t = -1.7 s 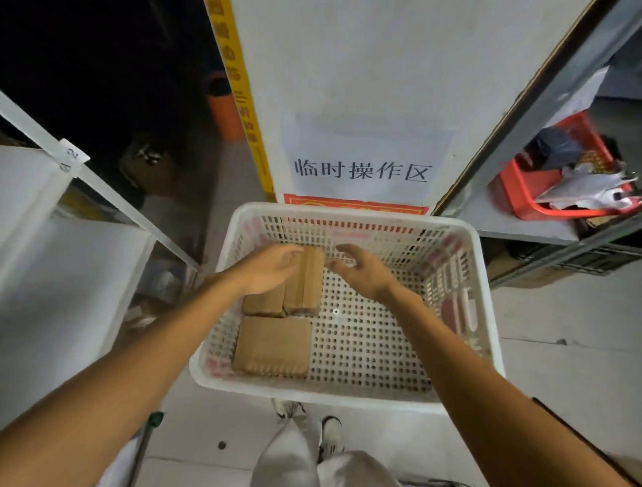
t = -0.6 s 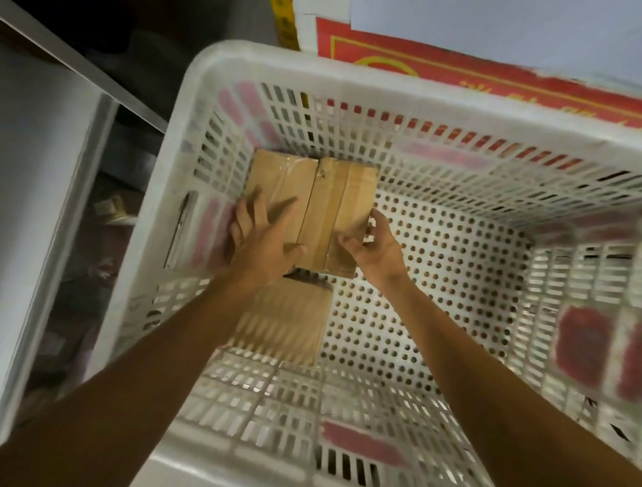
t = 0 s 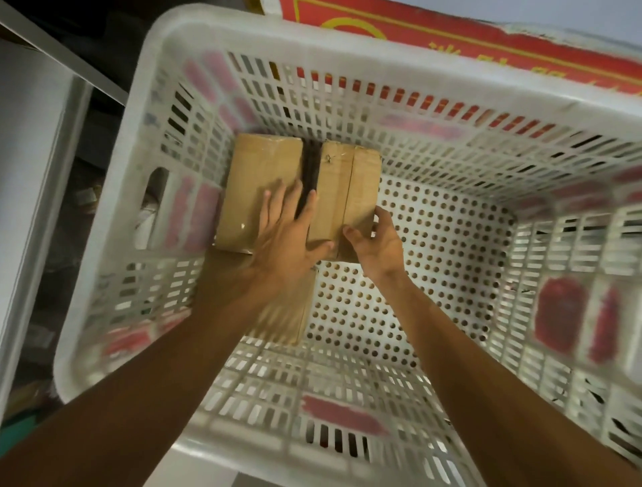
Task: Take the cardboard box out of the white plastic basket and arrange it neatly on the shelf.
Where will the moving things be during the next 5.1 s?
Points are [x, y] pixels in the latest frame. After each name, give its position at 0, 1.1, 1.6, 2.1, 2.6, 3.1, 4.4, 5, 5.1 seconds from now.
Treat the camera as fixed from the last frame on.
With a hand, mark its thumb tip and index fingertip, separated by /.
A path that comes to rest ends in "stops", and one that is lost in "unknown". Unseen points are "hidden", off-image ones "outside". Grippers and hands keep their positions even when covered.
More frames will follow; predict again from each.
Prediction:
cardboard box labeled A-2: [346, 201] [362, 208] [387, 240] [414, 239] [386, 216] hidden hidden hidden hidden
left hand: [333, 242]/[312, 186] [337, 221]/[339, 188] [371, 228]/[358, 207] [361, 241]/[373, 250] [303, 263]/[299, 231] unknown
right hand: [346, 226]/[367, 208] [342, 231]/[396, 200] [373, 259]/[420, 231] [430, 280]/[476, 235] [485, 319]/[532, 157] unknown

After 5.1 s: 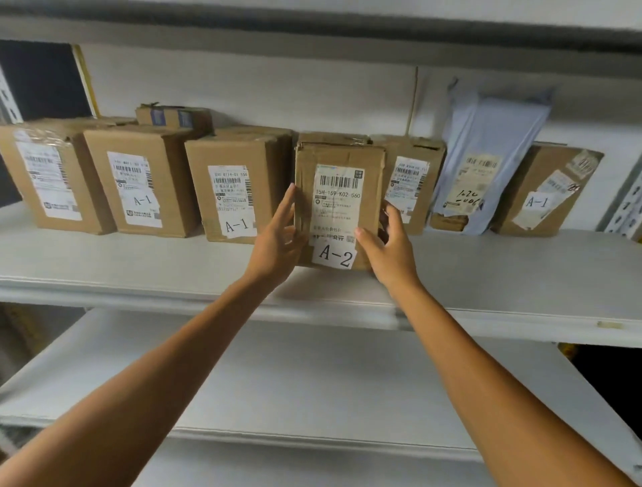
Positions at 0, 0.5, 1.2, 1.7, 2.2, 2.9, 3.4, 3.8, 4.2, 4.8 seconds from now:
cardboard box labeled A-2: [338, 206] [330, 197] stops
left hand: [305, 235]/[290, 186] [314, 221]/[306, 170] [383, 262]/[401, 236] outside outside outside outside outside outside outside
right hand: [356, 227]/[376, 202] [341, 217]/[356, 202] [413, 276]/[439, 247] outside unknown

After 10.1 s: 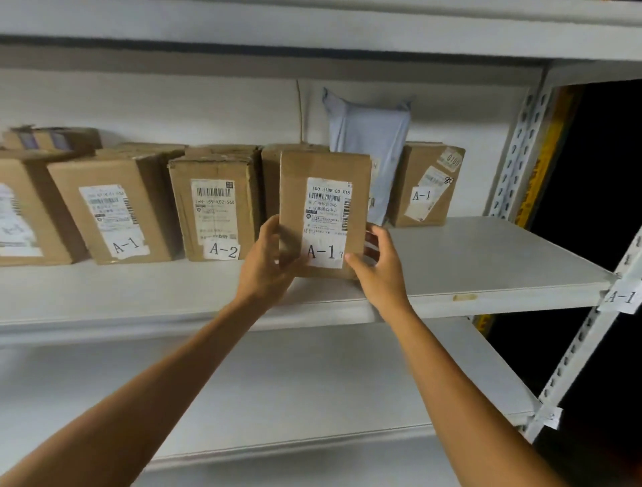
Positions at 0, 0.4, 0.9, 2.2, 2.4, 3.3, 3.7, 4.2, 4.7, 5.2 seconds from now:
taped cardboard box labeled A-1: [324, 214] [307, 211] [305, 205] hidden hidden hidden hidden hidden hidden hidden
left hand: [308, 258]/[283, 218] [282, 228]/[280, 232] [272, 233]/[275, 231] outside outside outside outside outside outside outside
right hand: [348, 255]/[361, 229] [316, 235]/[332, 224] [316, 227]/[332, 216] outside outside outside outside outside outside outside

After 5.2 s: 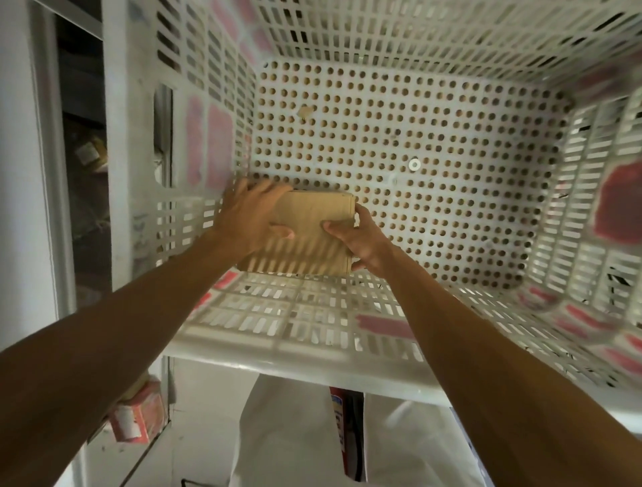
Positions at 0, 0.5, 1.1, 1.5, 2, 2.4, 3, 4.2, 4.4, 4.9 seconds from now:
cardboard box with slanted red-cornered label: [298, 232] [314, 220] [343, 212] [376, 197] hidden hidden hidden hidden hidden hidden
left hand: [297, 234]/[289, 185] [308, 213]/[300, 174] [327, 214]/[303, 189] [319, 224]/[287, 151] unknown
right hand: [324, 221]/[351, 205] [332, 205]/[354, 186] [371, 205]/[395, 192] [420, 185]/[453, 184] unknown

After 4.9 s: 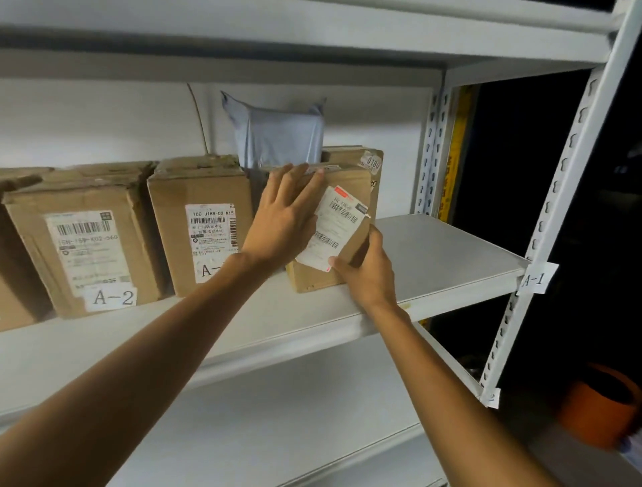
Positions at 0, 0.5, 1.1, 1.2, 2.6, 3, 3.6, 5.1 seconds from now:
cardboard box with slanted red-cornered label: [326, 227] [309, 216] [292, 213] [292, 214] [269, 222] stops
small A-1 cardboard box marked 80: [359, 176] [359, 176] [359, 176] [359, 176] [357, 183] [346, 184] [338, 187] [335, 187]
left hand: [307, 215]/[317, 172] [310, 244]/[318, 197] [295, 237]/[310, 202] [297, 238]/[310, 202] [365, 187]/[366, 146] [360, 177]/[347, 146] [351, 179]/[328, 158] [275, 244]/[276, 201]
right hand: [328, 255]/[360, 225] [311, 242]/[348, 202] [297, 237]/[324, 210] [296, 236]/[324, 211] [361, 185]/[366, 182] [347, 190]/[358, 187] [344, 188]/[348, 190] [321, 214]/[326, 206]

